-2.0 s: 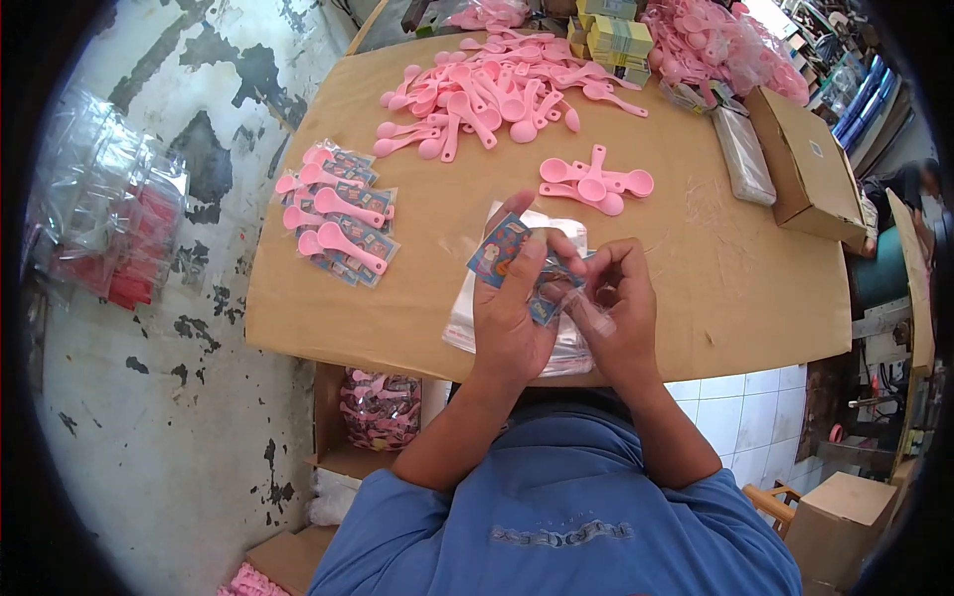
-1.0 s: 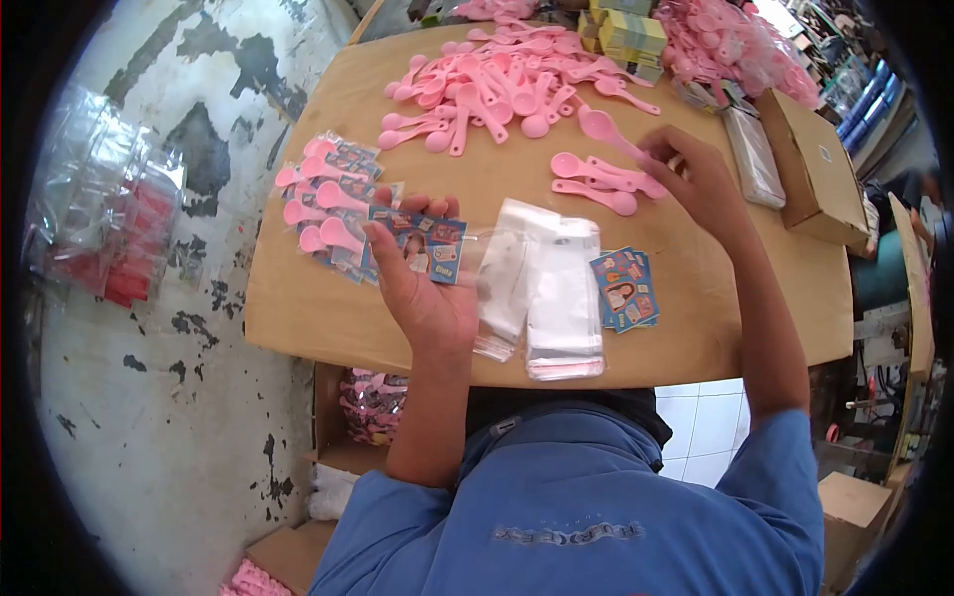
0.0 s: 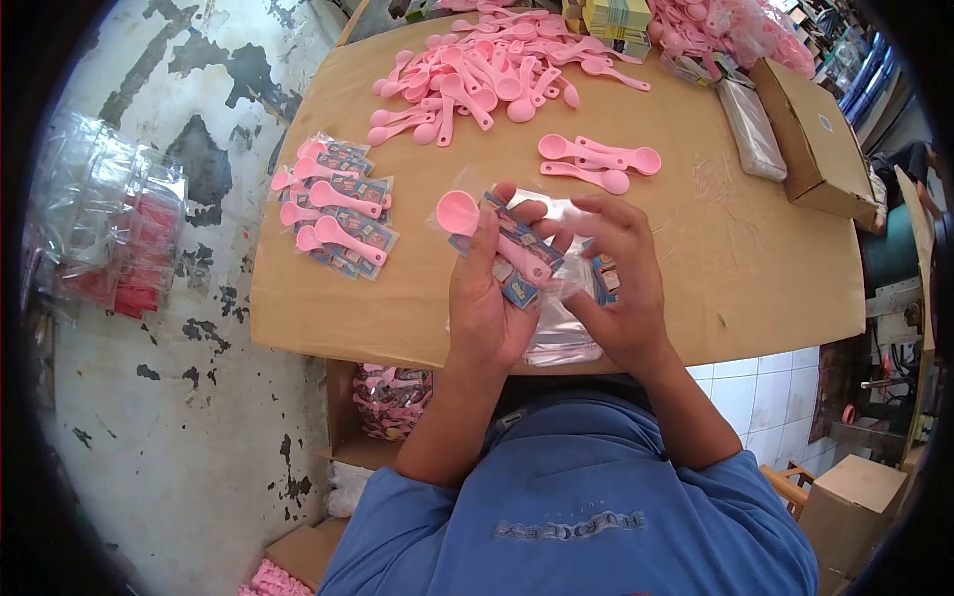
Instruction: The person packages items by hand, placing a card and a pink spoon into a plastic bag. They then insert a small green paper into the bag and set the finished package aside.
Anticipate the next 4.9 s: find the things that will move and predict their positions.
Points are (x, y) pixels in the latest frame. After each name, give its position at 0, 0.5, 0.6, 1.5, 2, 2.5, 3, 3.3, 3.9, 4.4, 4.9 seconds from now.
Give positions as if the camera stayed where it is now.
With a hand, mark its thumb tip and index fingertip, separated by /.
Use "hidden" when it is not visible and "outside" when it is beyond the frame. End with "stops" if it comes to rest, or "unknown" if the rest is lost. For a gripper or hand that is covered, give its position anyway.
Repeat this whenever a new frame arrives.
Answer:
pink plastic spoon: (493, 238) (517, 233) (528, 242) hidden hidden hidden (580, 255) (576, 285) (553, 253) (380, 167) (380, 167)
blue picture card with green back: (507, 250) (528, 263) (534, 266) (557, 295) (580, 294) (565, 273) (577, 269) (572, 281) (565, 256) (388, 173) (388, 173)
clear plastic bag: (508, 255) (533, 272) (541, 282) (559, 281) (586, 274) (567, 265) (574, 264) (572, 281) (560, 254) (381, 172) (381, 172)
blue picture card with green back: (604, 277) (604, 277) (604, 277) (604, 277) (604, 277) (604, 277) (604, 277) (604, 277) (604, 277) (617, 264) (643, 234)
left hand: (471, 216)/(506, 188) (504, 214)/(551, 194) (502, 221)/(555, 199) (580, 263)/(545, 188) (596, 276)/(575, 202) (571, 239)/(567, 204) (543, 245)/(549, 228) (522, 260)/(521, 243) (520, 271)/(540, 240) (461, 259)/(444, 244) (467, 250)/(447, 224)
right hand: (552, 288)/(566, 237) (569, 287)/(536, 264) (571, 287)/(543, 262) (602, 222)/(612, 184) (637, 190)/(638, 175) (612, 246)/(602, 231) (620, 240)/(611, 238) (621, 254)/(615, 254) (625, 257)/(630, 231) (631, 273)/(662, 270) (658, 234)/(665, 240)

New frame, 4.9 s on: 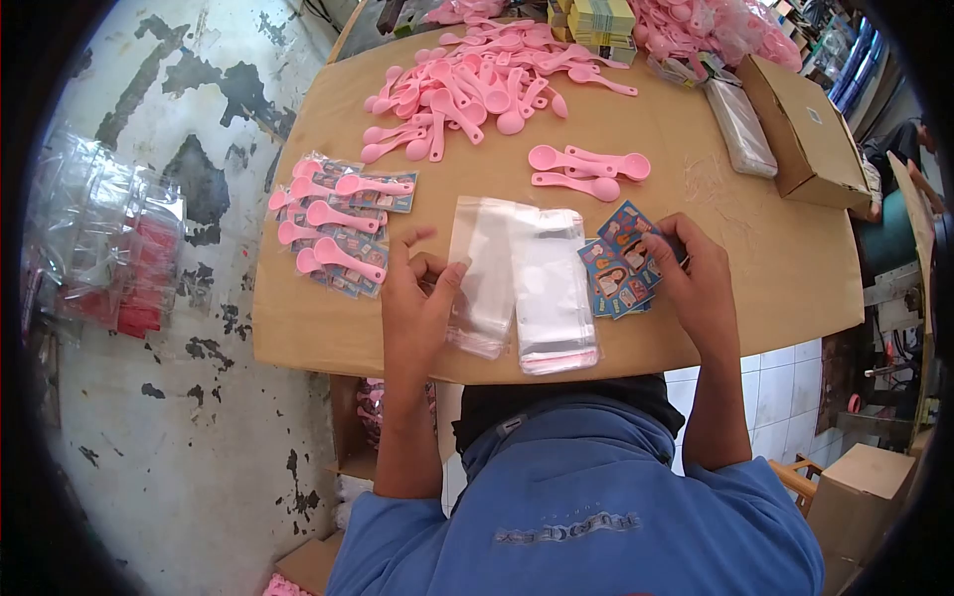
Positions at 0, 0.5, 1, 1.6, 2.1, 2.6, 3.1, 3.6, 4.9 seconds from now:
blue picture card with green back: (634, 240) (598, 246) (557, 255) (551, 224) (575, 237) (573, 249) (563, 256) (550, 255) (378, 288)
clear plastic bag: (481, 276) (490, 239) (463, 263) (502, 257) (512, 257) (512, 249) (545, 251) (551, 248) (379, 310)
left hand: (461, 264)/(442, 239) (465, 254)/(446, 223) (448, 244)/(411, 216) (470, 260)/(467, 263) (503, 254)/(514, 223) (500, 236)/(497, 204) (531, 241)/(532, 209) (536, 237)/(522, 191) (331, 264)/(349, 227)
right hand: (649, 239)/(656, 245) (618, 252)/(612, 250) (575, 257)/(566, 257) (573, 231)/(572, 227) (603, 242)/(600, 238) (600, 264)/(593, 260) (604, 271)/(606, 252) (578, 270)/(577, 267) (572, 169)/(575, 154)

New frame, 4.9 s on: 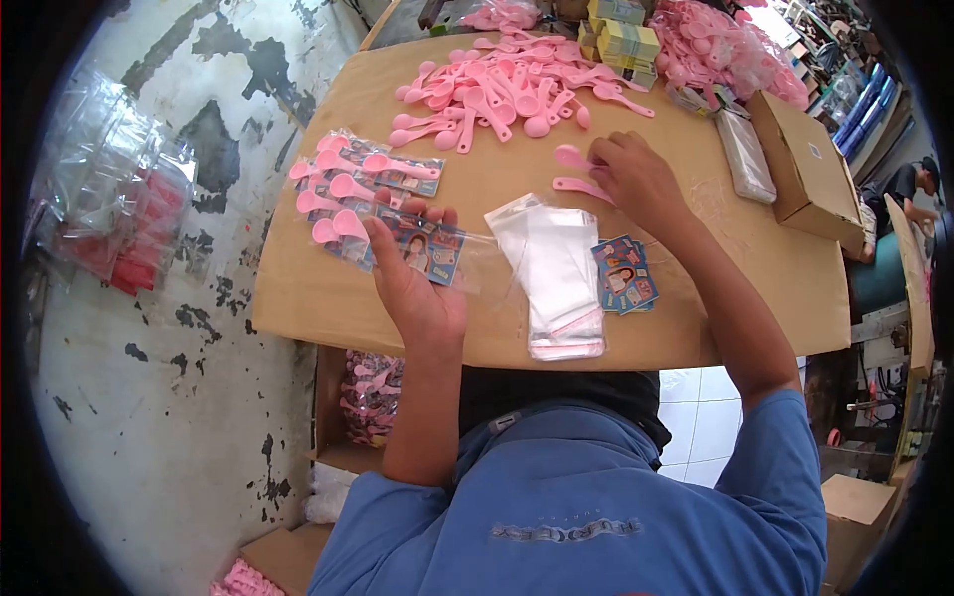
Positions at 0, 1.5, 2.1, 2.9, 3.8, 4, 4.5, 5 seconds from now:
pink plastic spoon: (584, 162) (497, 235) (586, 242) hidden hidden hidden hidden (388, 192)
blue picture card with green back: (417, 246) (508, 251) (578, 277) (564, 310) (560, 288) (568, 294) (554, 285) (392, 197)
clear plastic bag: (434, 252) (511, 258) (579, 258) (566, 292) (560, 282) (568, 294) (554, 282) (389, 194)
left hand: (367, 222)/(386, 193) (479, 202)/(515, 187) (577, 248)/(581, 211) (566, 298)/(558, 228) (537, 267)/(540, 249) (528, 276)/(532, 268) (544, 284)/(533, 233) (384, 218)/(384, 188)
right hand: (593, 173)/(598, 160) (606, 258)/(593, 244) (601, 269)/(615, 204) (594, 226)/(596, 207) (591, 256)/(585, 250) (599, 267)/(592, 265) (583, 269)/(585, 230) (636, 248)/(643, 239)

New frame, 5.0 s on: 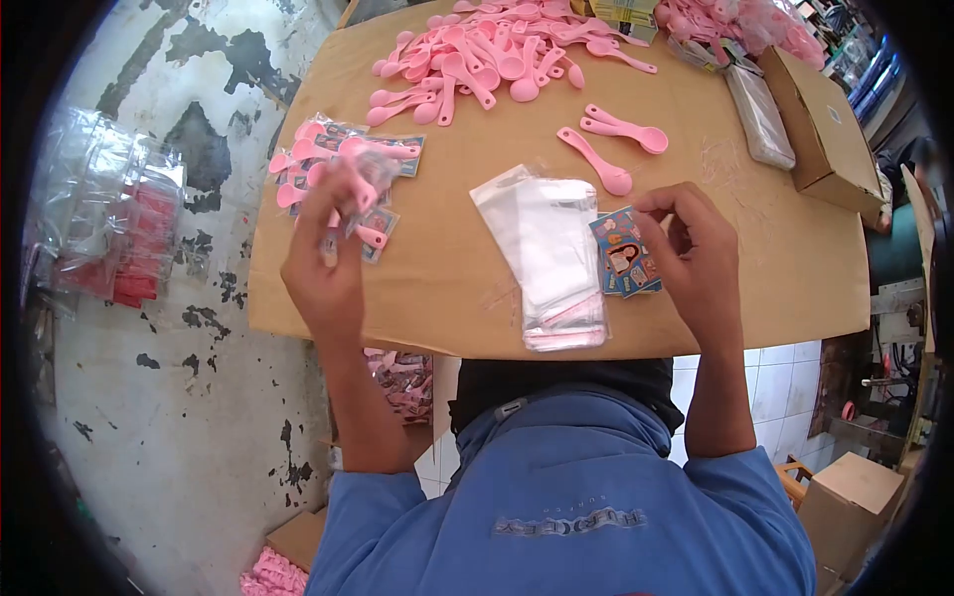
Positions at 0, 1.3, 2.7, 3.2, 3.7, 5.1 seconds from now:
pink plastic spoon: (356, 182) (384, 142) stops
blue picture card with green back: (362, 186) (391, 151) stops
clear plastic bag: (359, 183) (386, 148) stops
blue picture card with green back: (625, 250) (544, 256) (537, 227) (513, 245) (488, 235) (389, 224)
clear plastic bag: (534, 246) (446, 229) (525, 222) (525, 251) (510, 253) (429, 236)
left hand: (349, 214)/(344, 182) (427, 212)/(440, 207) (519, 213)/(517, 192) (503, 202)/(468, 143) (489, 210)/(487, 155) (384, 191)/(377, 157)
right hand: (638, 227)/(647, 216) (563, 253)/(573, 255) (582, 249)/(586, 234) (556, 255)/(553, 244) (540, 265)/(555, 232) (668, 232)/(639, 205)

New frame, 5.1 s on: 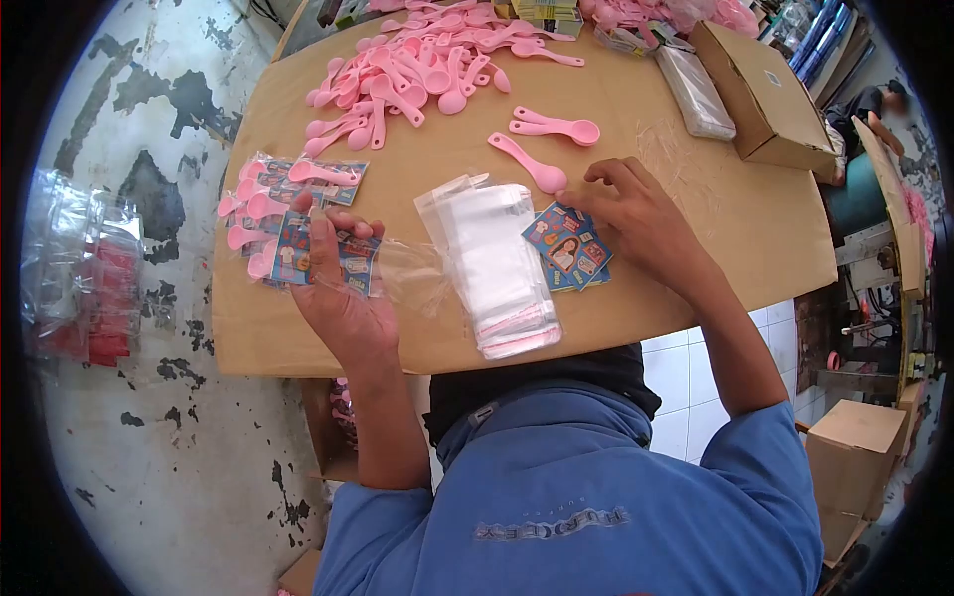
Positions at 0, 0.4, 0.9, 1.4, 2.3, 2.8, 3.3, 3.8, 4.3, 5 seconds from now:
blue picture card with green back: (325, 256) (322, 255) (306, 264) (298, 269) (286, 288) (287, 288) (285, 288) (289, 288) (294, 295) (301, 268)
clear plastic bag: (361, 264) (355, 263) (335, 271) (326, 274) (310, 291) (311, 290) (308, 289) (315, 292) (315, 294) (329, 272)
left hand: (317, 225)/(309, 192) (310, 229)/(303, 201) (290, 239)/(284, 209) (295, 240)/(280, 211) (276, 255)/(265, 232) (278, 257)/(267, 233) (275, 257)/(266, 235) (285, 257)/(274, 234) (311, 257)/(285, 237) (281, 241)/(277, 215)
right hand: (607, 222)/(574, 199) (683, 203)/(663, 176) (699, 194)/(704, 162) (503, 300)/(479, 273) (469, 318)/(458, 311) (439, 306)/(436, 296) (457, 291)/(447, 286) (411, 271)/(412, 263) (402, 304)/(405, 294) (762, 143)/(754, 134)

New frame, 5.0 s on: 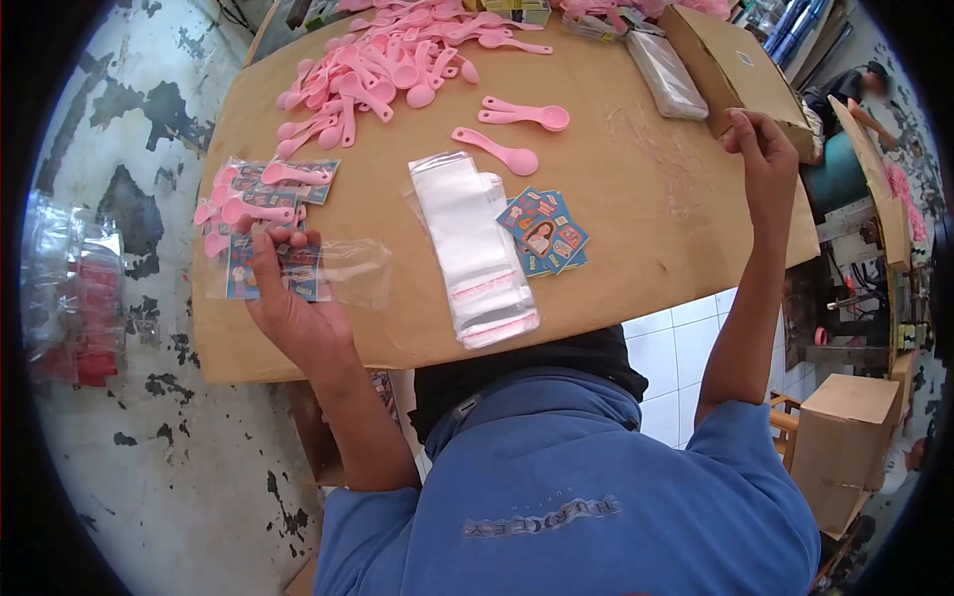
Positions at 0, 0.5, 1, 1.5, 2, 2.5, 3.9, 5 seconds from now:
pink plastic spoon: (496, 150) (496, 150) (496, 150) (515, 176) (538, 212) (417, 248) (495, 210) (511, 267)
blue picture card with green back: (274, 267) (333, 246) (323, 264) (337, 274) (272, 261) (331, 249) (502, 257) (509, 299)
clear plastic bag: (303, 270) (358, 254) (349, 268) (341, 275) (300, 266) (358, 255) (497, 240) (510, 282)
left hand: (254, 241)/(249, 215) (297, 215)/(307, 190) (276, 244)/(294, 211) (295, 253)/(315, 219) (224, 251)/(250, 215) (274, 245)/(303, 194) (458, 223)/(472, 170) (523, 267)/(503, 206)
right hand: (734, 118)/(726, 110) (535, 216)/(532, 191) (486, 232)/(476, 191) (463, 150)/(456, 133) (573, 203)/(574, 197) (486, 260)/(488, 248) (517, 242)/(510, 175) (592, 146)/(598, 128)

